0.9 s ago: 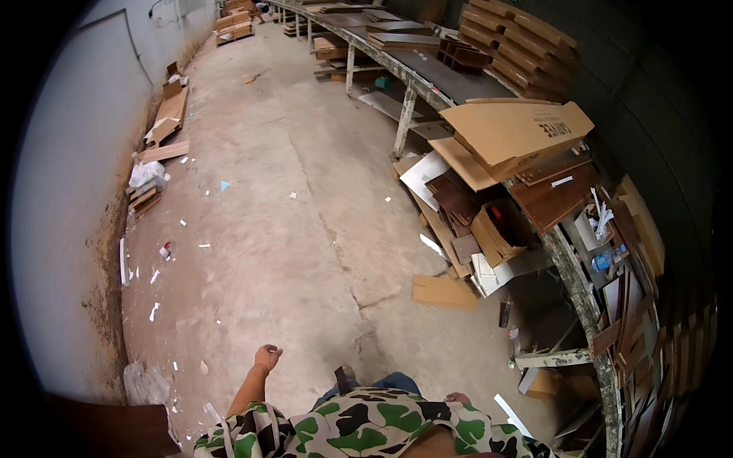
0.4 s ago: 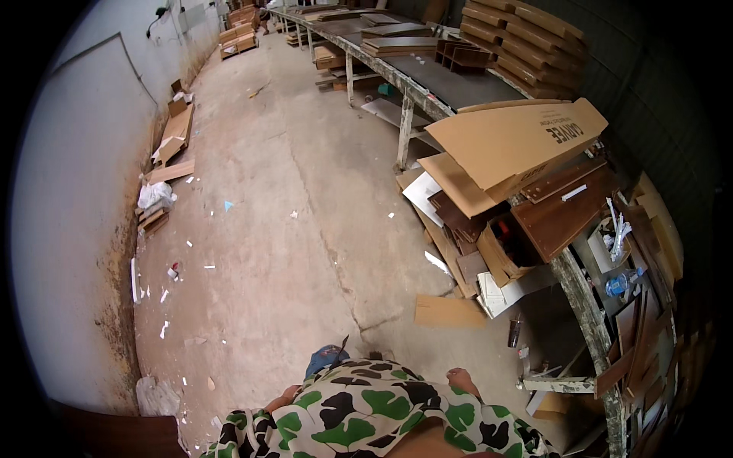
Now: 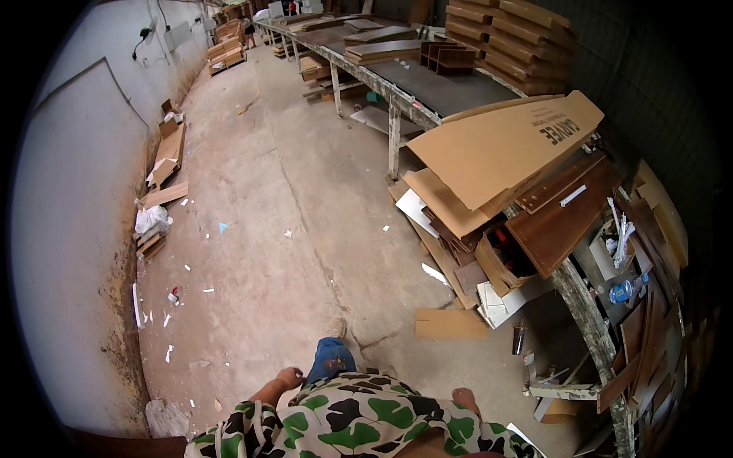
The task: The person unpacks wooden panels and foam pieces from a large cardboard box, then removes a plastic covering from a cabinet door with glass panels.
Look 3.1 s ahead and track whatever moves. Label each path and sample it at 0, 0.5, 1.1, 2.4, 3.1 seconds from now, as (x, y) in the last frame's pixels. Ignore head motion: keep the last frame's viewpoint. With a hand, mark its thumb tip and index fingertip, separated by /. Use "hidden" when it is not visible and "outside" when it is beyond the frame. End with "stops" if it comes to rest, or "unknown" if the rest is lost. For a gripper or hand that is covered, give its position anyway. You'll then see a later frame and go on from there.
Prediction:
left hand: (308, 379)/(303, 376) (327, 315)/(325, 314) (373, 262)/(373, 261) (361, 311)/(366, 309) (356, 317)/(360, 311)
right hand: (450, 394)/(452, 397) (429, 401)/(431, 406) (368, 414)/(365, 421) (402, 410)/(399, 413) (403, 417)/(404, 420)

